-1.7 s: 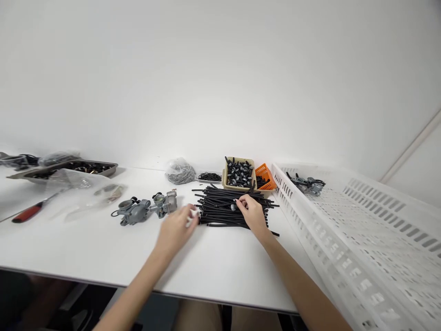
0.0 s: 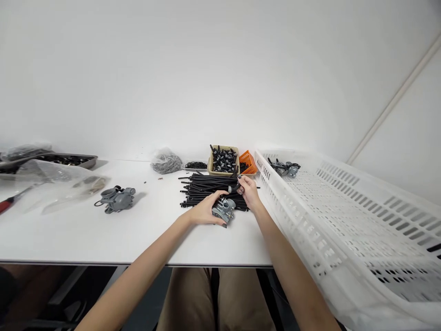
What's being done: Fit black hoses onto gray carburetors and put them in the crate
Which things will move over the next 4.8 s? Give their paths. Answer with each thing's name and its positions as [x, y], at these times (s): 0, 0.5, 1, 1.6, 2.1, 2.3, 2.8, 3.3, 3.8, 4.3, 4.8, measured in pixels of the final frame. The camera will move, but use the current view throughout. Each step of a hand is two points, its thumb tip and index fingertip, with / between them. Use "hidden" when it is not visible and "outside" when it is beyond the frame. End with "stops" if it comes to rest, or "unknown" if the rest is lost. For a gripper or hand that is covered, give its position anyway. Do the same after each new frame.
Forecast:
silver cap with short black hose: [233, 188] [231, 193] [229, 194] stops
left hand: [226, 224]/[229, 196] [228, 212]/[223, 199] [226, 209]/[223, 199] [224, 207]/[222, 199] [225, 206]/[221, 198] [225, 206]/[222, 199] [224, 206]/[222, 198] [224, 206]/[222, 198] [224, 206]/[221, 199] stops
right hand: [237, 177]/[242, 184] [235, 179]/[241, 185] [231, 190]/[229, 190] [227, 195]/[230, 192] [224, 193]/[227, 191] [227, 194]/[227, 193] [225, 194]/[226, 193] [226, 197]/[223, 195] [224, 199]/[221, 194] [225, 201]/[222, 193] [225, 202]/[221, 188]

